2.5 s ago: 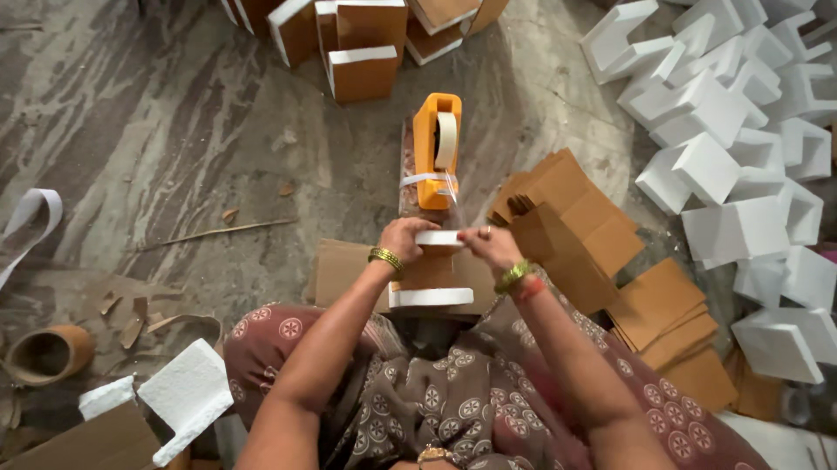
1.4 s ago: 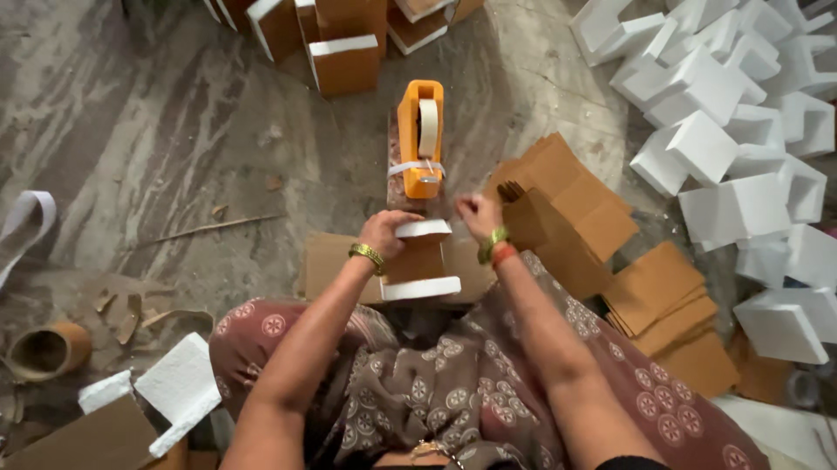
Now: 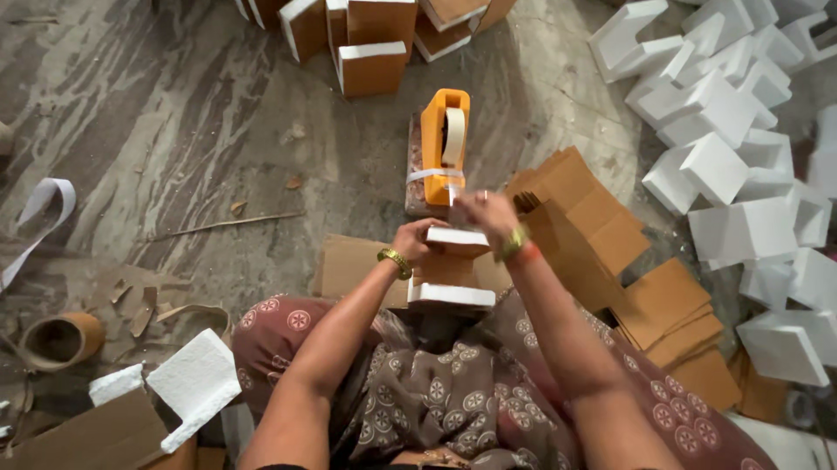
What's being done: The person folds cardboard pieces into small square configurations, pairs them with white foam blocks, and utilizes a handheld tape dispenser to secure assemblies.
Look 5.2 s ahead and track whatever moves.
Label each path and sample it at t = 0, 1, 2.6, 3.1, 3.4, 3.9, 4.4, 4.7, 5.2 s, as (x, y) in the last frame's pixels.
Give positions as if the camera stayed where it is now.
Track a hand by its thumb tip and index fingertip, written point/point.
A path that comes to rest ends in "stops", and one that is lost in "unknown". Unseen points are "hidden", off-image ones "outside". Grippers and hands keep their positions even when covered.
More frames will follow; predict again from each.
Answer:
U-shaped foam block lined with brown cardboard: (451, 268) (450, 271) (463, 279) (461, 283) (460, 284) (462, 255) (451, 253) (459, 253) (458, 248)
right hand: (462, 202)/(460, 209) (464, 227)/(467, 226) (480, 266)/(477, 240) (487, 271)/(485, 244) (489, 271)/(487, 243) (488, 255)/(505, 239) (497, 207)/(494, 200) (450, 167)/(452, 176) (461, 254)/(461, 251)

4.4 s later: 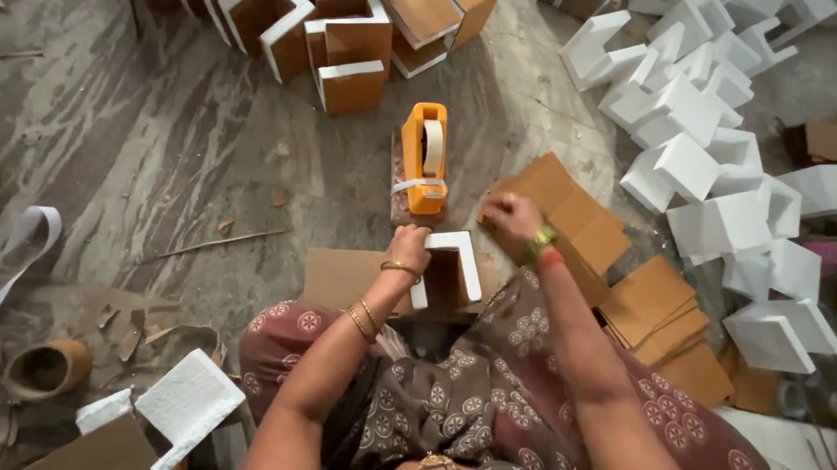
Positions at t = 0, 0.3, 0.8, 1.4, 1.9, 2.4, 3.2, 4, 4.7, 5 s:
U-shaped foam block lined with brown cardboard: (445, 268) (453, 267) (451, 263) (452, 267) (450, 273) (446, 281) (444, 290) (481, 330) hidden hidden
left hand: (423, 249)/(430, 232) (429, 249)/(426, 229) (434, 247)/(433, 230) (433, 253)/(434, 236) (430, 256)/(432, 238) (427, 264)/(425, 246) (427, 272)/(423, 251) (388, 244)/(378, 233) (352, 266)/(322, 244) (348, 259)/(317, 235)
right hand: (488, 222)/(485, 215) (441, 185)/(444, 193) (455, 269)/(454, 265) (438, 264)/(443, 258) (460, 229)/(460, 227) (440, 215)/(440, 219) (430, 249)/(439, 242) (475, 264)/(469, 252) (664, 203)/(679, 200) (660, 196)/(679, 185)

